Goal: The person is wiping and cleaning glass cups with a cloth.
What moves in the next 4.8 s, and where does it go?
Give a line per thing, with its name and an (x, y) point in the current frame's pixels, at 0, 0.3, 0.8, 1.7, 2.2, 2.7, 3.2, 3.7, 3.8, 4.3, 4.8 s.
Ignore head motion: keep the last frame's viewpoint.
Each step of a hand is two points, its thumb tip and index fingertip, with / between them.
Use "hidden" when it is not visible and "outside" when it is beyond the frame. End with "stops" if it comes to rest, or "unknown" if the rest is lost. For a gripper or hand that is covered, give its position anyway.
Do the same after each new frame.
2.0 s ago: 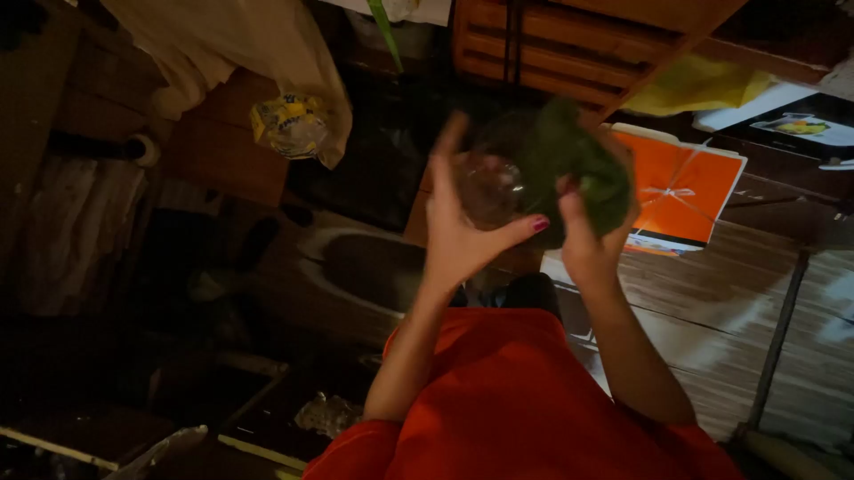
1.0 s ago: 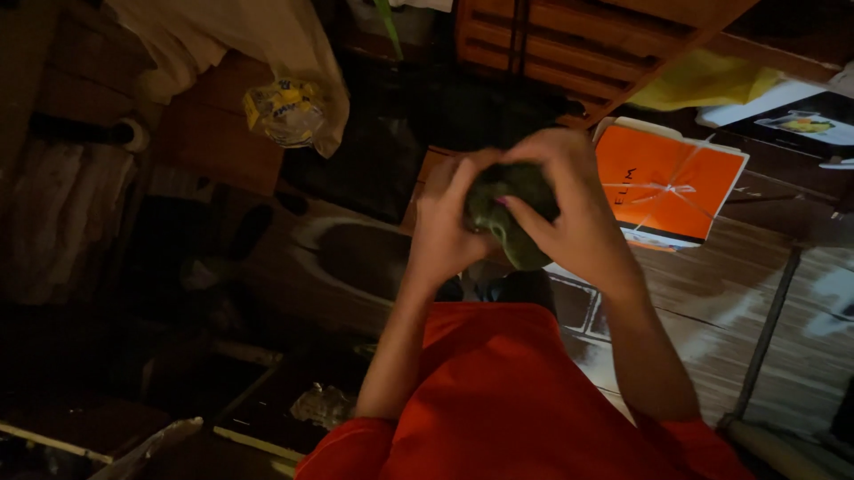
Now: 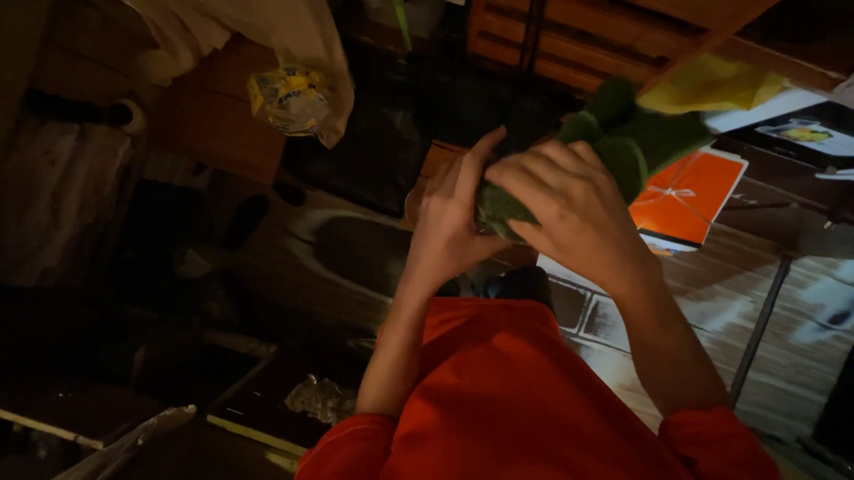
green cloth: (614, 149) (528, 182) (599, 168) outside outside hidden hidden hidden hidden hidden hidden
short-stemmed clear glass: (480, 207) (467, 196) (471, 189) outside outside hidden hidden hidden hidden hidden hidden
left hand: (521, 228)/(501, 131) (513, 217)/(480, 138) (496, 195)/(485, 134) (580, 37)/outside outside unknown
right hand: (509, 221)/(493, 176) (526, 219)/(510, 154) (479, 190)/(486, 157) (574, 49)/outside outside unknown

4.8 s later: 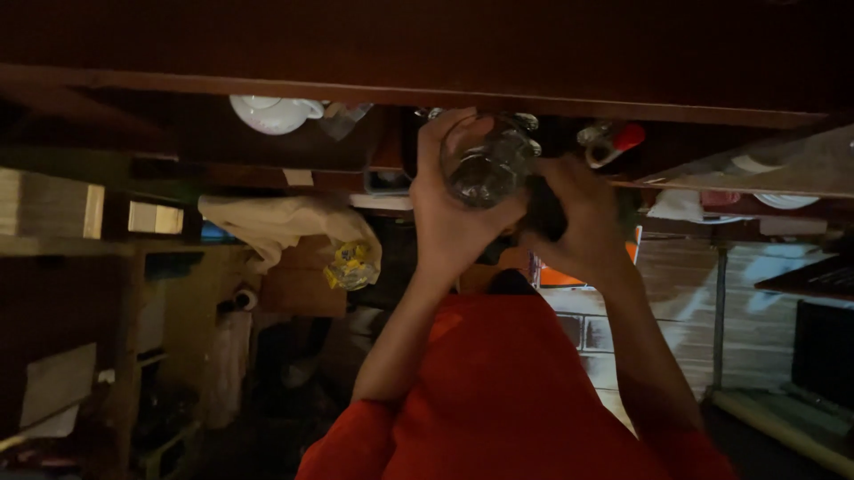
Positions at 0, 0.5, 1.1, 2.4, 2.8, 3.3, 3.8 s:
green cloth: (547, 211) (597, 200) (694, 154) (617, 138) (611, 118) (615, 122) (623, 124)
short-stemmed clear glass: (487, 163) (592, 133) (719, 29) outside stops
left hand: (521, 190)/(469, 118) (578, 212)/(533, 100) (687, 129)/(645, 76) (601, 105)/(607, 71) (595, 111)/(609, 83) (598, 120)/(611, 82) (598, 111)/(603, 91)
right hand: (520, 222)/(532, 165) (557, 208)/(586, 148) (624, 146)/(724, 36) (591, 158)/(617, 85) (591, 149)/(618, 63) (595, 139)/(621, 56) (594, 138)/(614, 72)

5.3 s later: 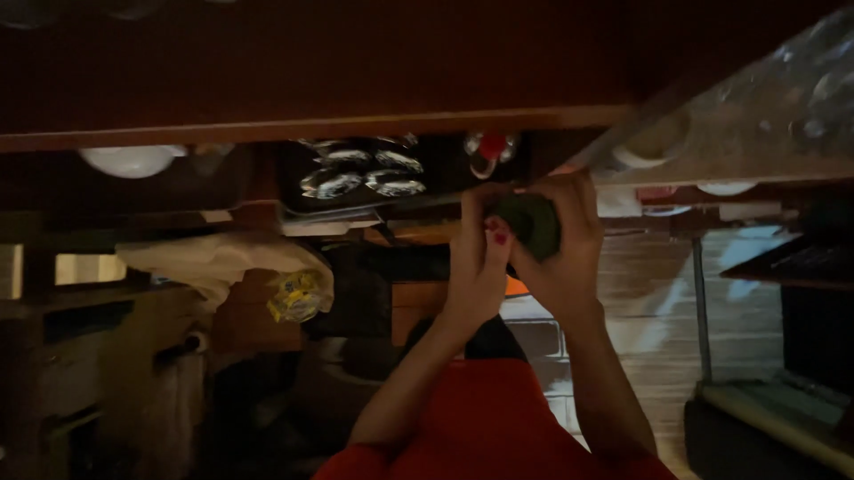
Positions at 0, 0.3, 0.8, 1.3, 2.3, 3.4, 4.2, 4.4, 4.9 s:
green cloth: (530, 223) (525, 257) (505, 281) (527, 306) (690, 297) (731, 227) (764, 262) (761, 292) (679, 320)
tall clear wine glass: hidden hidden hidden hidden hidden (717, 156) (756, 188) (732, 219) (612, 287)
left hand: (501, 224)/(502, 193) (497, 265)/(500, 243) (482, 284)/(487, 274) (505, 300)/(510, 290) (672, 287)/(661, 271) (710, 179)/(729, 145) (752, 222)/(719, 168) (739, 262)/(699, 177) (642, 327)/(584, 258)
right hand: (498, 218)/(531, 190) (505, 259)/(534, 238) (487, 288)/(512, 275) (515, 301)/(535, 289) (699, 281)/(703, 272) (713, 205)/(755, 138) (746, 234)/(783, 209) (736, 253)/(779, 236) (680, 283)/(693, 257)

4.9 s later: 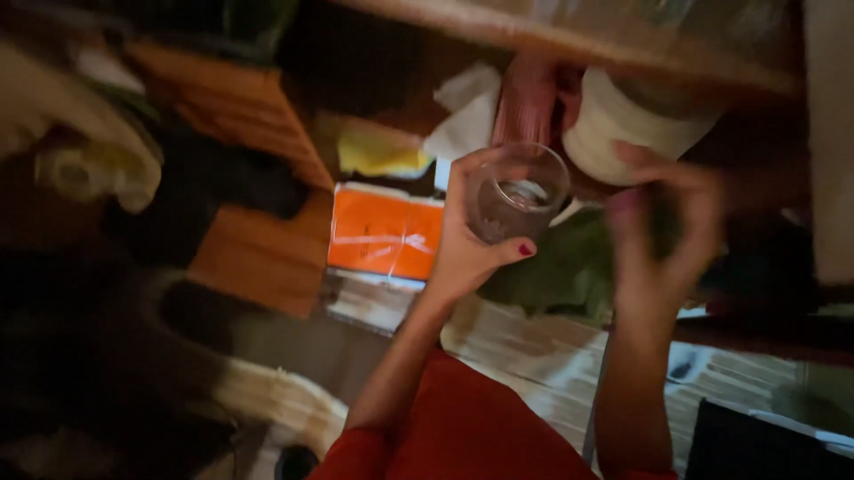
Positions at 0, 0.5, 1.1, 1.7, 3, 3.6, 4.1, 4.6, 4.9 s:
green cloth: (576, 260) (481, 259) (367, 269) (240, 287) (210, 244) (205, 241) (220, 179) (244, 129) (210, 1)
tall clear wine glass: (516, 195) (441, 219) (317, 256) (202, 256) (180, 181) (118, 189) (166, 133) (164, 40) outside
left hand: (532, 248)/(500, 157) (462, 243)/(429, 201) (321, 275)/(284, 221) (163, 271)/(164, 221) (190, 227)/(192, 170) (130, 234)/(147, 185) (171, 185)/(190, 125) (169, 101)/(183, 16) (193, 50)/outside
right hand: (594, 211)/(620, 180) (458, 266)/(494, 213) (358, 268)/(380, 228) (225, 216)/(222, 217) (203, 243)/(211, 197) (195, 256)/(212, 214) (203, 185)/(211, 138) (201, 141)/(242, 60) (171, 32)/outside

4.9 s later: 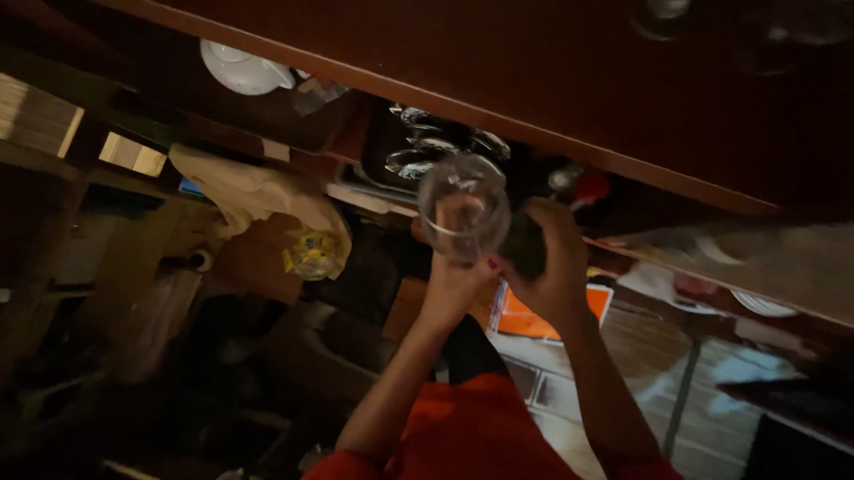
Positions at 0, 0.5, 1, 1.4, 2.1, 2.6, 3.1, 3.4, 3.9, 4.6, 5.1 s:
green cloth: (524, 247) (535, 184) (552, 128) (501, 113) (554, 95) (502, 110) (543, 58) (550, 58) (554, 61) (550, 69) (551, 61)
tall clear wine glass: (463, 209) outside outside outside outside outside outside outside outside outside outside
left hand: (497, 258)/(465, 199) (551, 175)/(490, 84) (492, 99)/(502, 119) (469, 78)/(491, 86) (475, 56)/(504, 67) (474, 45)/(492, 61) (505, 11)/outside (515, 30)/outside (515, 32)/outside (510, 28)/outside (518, 33)/outside
right hand: (493, 256)/(527, 204) (499, 193)/(530, 111) (502, 141)/(568, 44) (481, 146)/(539, 44) (531, 109)/(579, 33) (459, 94)/(510, 15) (525, 35)/(563, 6) (537, 44)/(571, 18) (542, 41)/outside (529, 76)/outside (531, 75)/outside

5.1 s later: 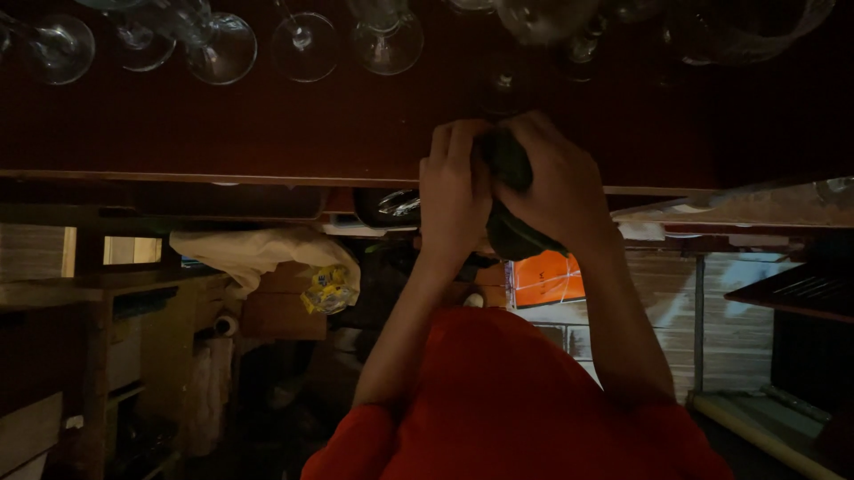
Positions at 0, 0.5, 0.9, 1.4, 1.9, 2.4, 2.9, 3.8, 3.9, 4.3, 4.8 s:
green cloth: (507, 171) (515, 171) (536, 189) (549, 246) (514, 271) (500, 288) (472, 312) (553, 355) (570, 360) (628, 358) (663, 338)
left hand: (477, 161)/(484, 125) (483, 162)/(492, 129) (505, 172)/(503, 146) (517, 239)/(521, 237) (489, 257)/(496, 256) (479, 274)/(483, 279) (454, 309)/(458, 310) (530, 358)/(537, 336) (550, 360)/(557, 342) (609, 351)/(616, 339) (652, 323)/(652, 317)
right hand: (496, 183)/(501, 126) (500, 180)/(521, 119) (518, 201)/(532, 154) (536, 250)/(563, 213) (494, 283)/(532, 248) (485, 299)/(509, 273) (459, 324)/(481, 299) (549, 365)/(568, 346) (571, 363)/(589, 346) (640, 353)/(646, 334) (669, 314)/(682, 319)

